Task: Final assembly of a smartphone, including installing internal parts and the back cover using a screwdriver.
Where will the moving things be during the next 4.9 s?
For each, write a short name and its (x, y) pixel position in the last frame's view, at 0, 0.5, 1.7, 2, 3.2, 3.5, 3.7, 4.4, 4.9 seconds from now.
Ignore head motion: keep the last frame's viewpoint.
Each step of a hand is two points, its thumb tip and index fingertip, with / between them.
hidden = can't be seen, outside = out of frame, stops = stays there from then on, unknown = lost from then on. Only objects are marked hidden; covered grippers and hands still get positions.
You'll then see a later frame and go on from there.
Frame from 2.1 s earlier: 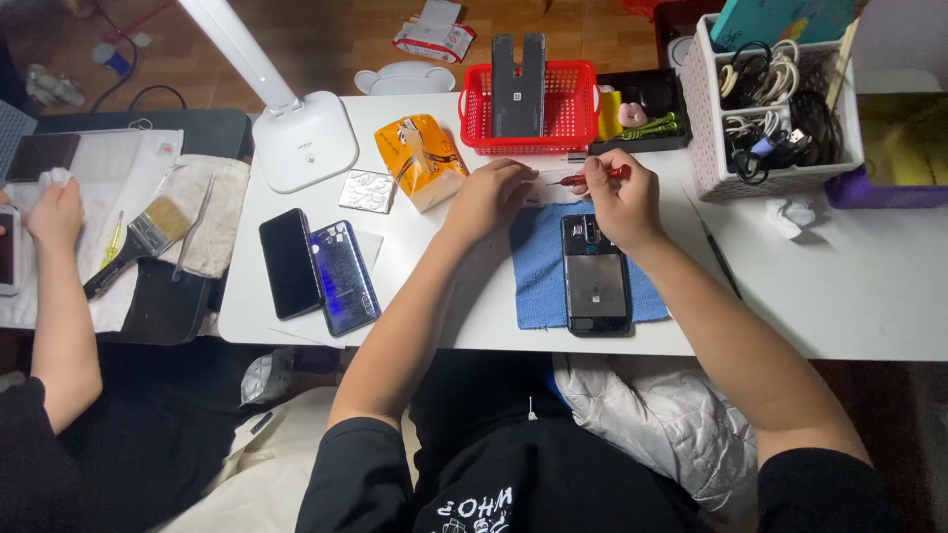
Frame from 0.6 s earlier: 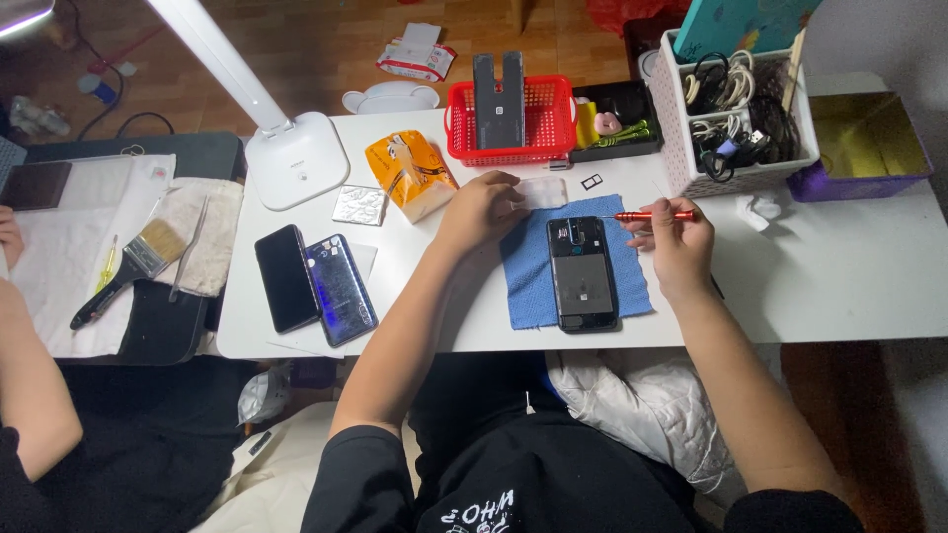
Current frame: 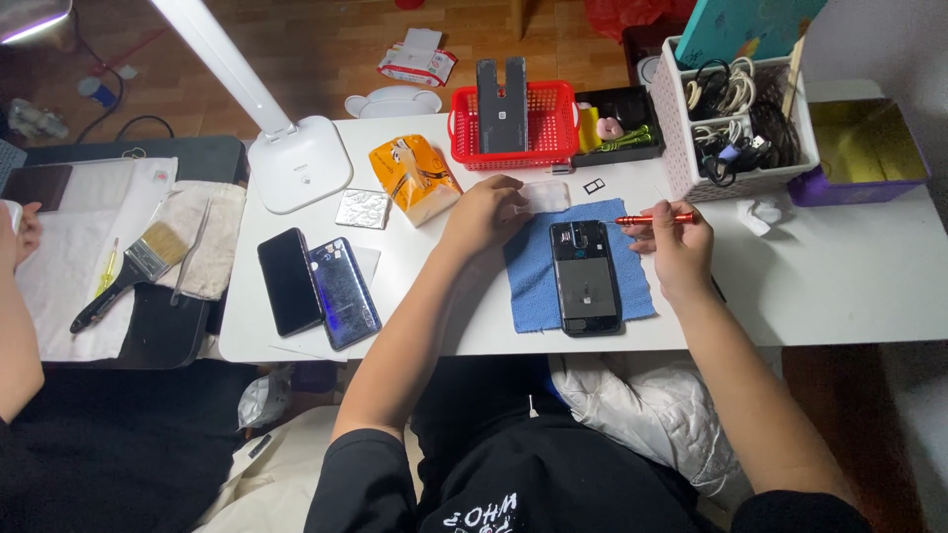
red precision screwdriver: (652, 219) (653, 215) (584, 173) (585, 173) (587, 177) (587, 179) (586, 180) (589, 184) (627, 180)
left hand: (526, 218)/(525, 205) (539, 220)/(538, 196) (542, 189)/(534, 184) (541, 188)/(532, 185) (537, 193)/(535, 185) (537, 198)/(533, 191) (537, 202)/(535, 197) (548, 218)/(538, 183) (556, 229)/(539, 190)
right hand: (664, 201)/(647, 217) (671, 196)/(650, 214) (607, 149)/(579, 168) (607, 151)/(580, 170) (600, 160)/(583, 177) (595, 161)/(580, 179) (588, 164)/(576, 182) (590, 164)/(581, 187) (623, 153)/(627, 188)

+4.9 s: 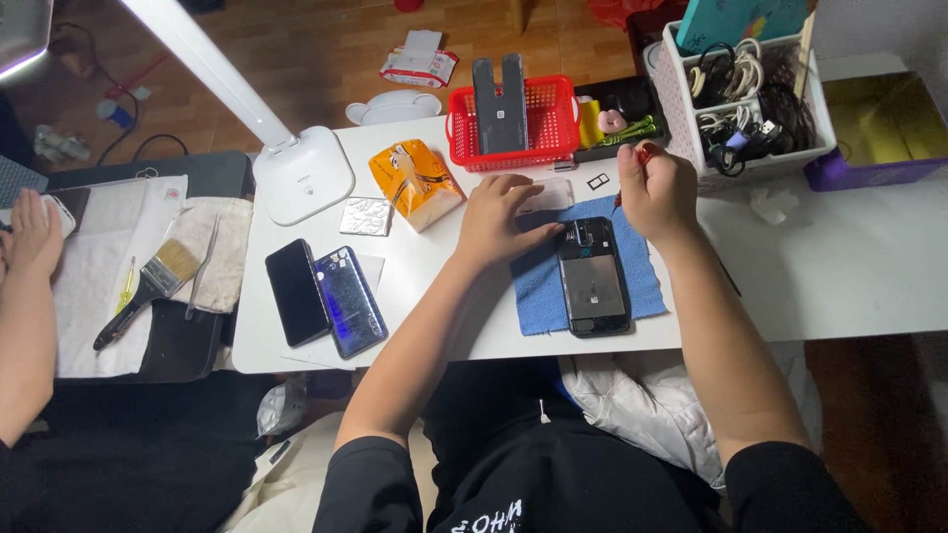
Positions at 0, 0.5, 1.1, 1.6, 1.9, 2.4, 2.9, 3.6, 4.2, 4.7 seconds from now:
left hand: (559, 228)/(541, 189) (559, 232)/(542, 193) (558, 229)/(541, 194) (556, 228)/(541, 194) (556, 228)/(540, 195) (557, 227)/(540, 195) (559, 235)/(541, 196) (574, 242)/(564, 208) (598, 289)/(596, 241) (597, 290)/(594, 241)
right hand: (625, 148)/(632, 183) (607, 154)/(618, 181) (606, 156)/(619, 182) (588, 175)/(597, 152) (582, 174)/(597, 113) (603, 168)/(589, 147) (604, 166)/(593, 151) (605, 161)/(598, 147) (602, 163)/(595, 152) (609, 157)/(604, 151)

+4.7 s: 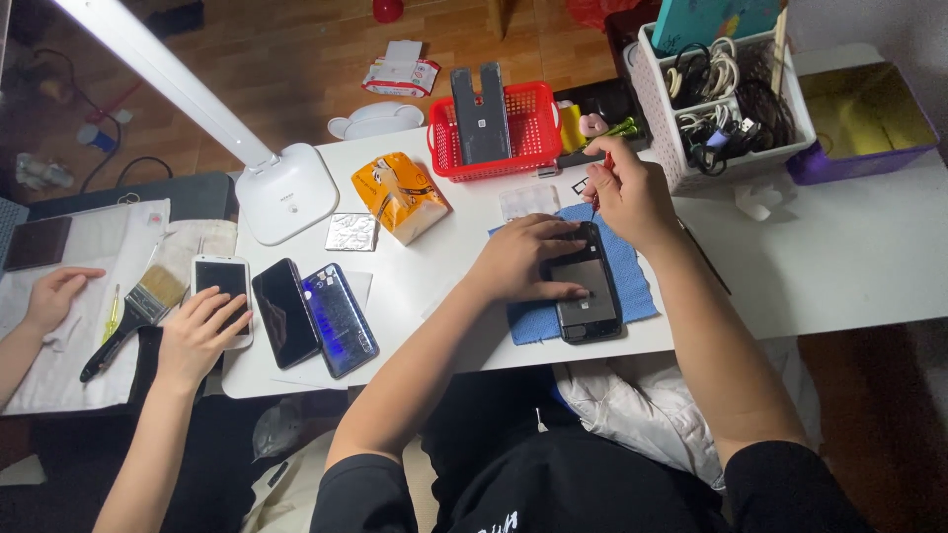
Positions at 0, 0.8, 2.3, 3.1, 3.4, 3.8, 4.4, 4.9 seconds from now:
red precision screwdriver: (601, 182) (595, 182) (595, 184) (595, 188) (591, 189) (598, 192) (603, 191) (570, 192)
left hand: (587, 296)/(581, 247) (585, 296)/(581, 247) (585, 296)/(582, 246) (583, 295)/(580, 246) (586, 295)/(581, 246) (586, 294)/(580, 246) (536, 234)/(539, 207) (516, 224)/(516, 211)
right hand: (591, 162)/(586, 156) (584, 172)/(568, 147) (576, 184)/(567, 139) (584, 184)/(575, 136) (586, 192)/(558, 146) (586, 193)/(563, 141) (589, 191)/(583, 133) (554, 193)/(568, 149)

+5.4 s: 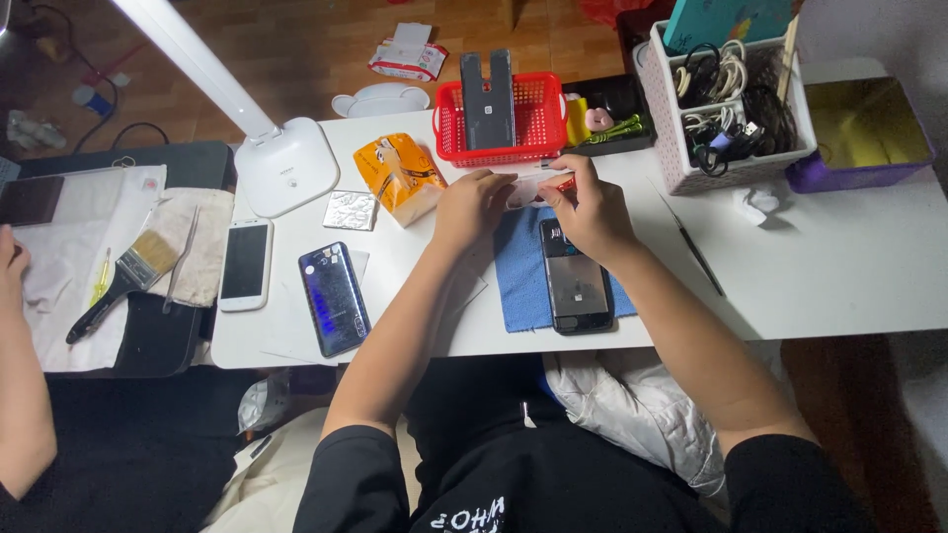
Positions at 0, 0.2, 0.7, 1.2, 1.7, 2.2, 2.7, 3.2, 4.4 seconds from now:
red precision screwdriver: (563, 187) (561, 187) (557, 191) (555, 190) (553, 193) (557, 190) (587, 172) (658, 235) (651, 243)
left hand: (511, 189)/(515, 181) (511, 190)/(514, 181) (509, 188)/(512, 179) (510, 188)/(512, 179) (509, 188)/(510, 179) (510, 188)/(511, 180) (517, 212)/(513, 204) (521, 213)/(520, 204) (594, 317)/(588, 275)
right hand: (540, 190)/(555, 166) (542, 188)/(557, 184) (536, 189)/(553, 189) (532, 191)/(548, 191) (529, 191)/(544, 192) (535, 188)/(550, 190) (577, 163)/(595, 168) (654, 226)/(672, 229) (659, 232)/(670, 229)

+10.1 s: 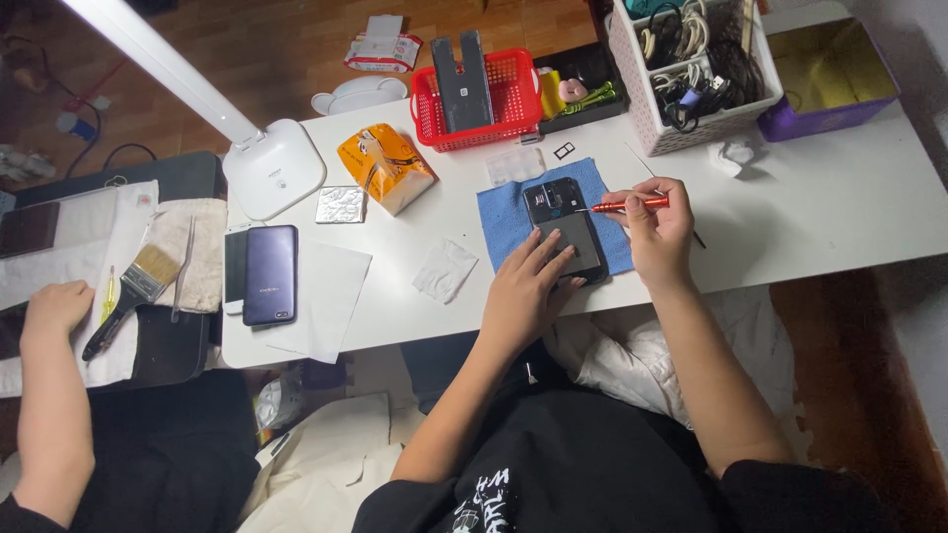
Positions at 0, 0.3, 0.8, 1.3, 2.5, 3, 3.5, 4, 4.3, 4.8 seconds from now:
red precision screwdriver: (628, 204) (628, 205) (598, 177) hidden (588, 178) (596, 169) (585, 176) (584, 177) (592, 182) (582, 182)
right hand: (633, 196)/(640, 189) (630, 197)/(638, 189) (581, 179)/(572, 143) (578, 180)/(554, 140) (566, 181)/(570, 141) (576, 177)/(584, 128) (567, 181)/(565, 145) (573, 186)/(562, 144) (567, 180)/(583, 132) (566, 186)/(569, 145)

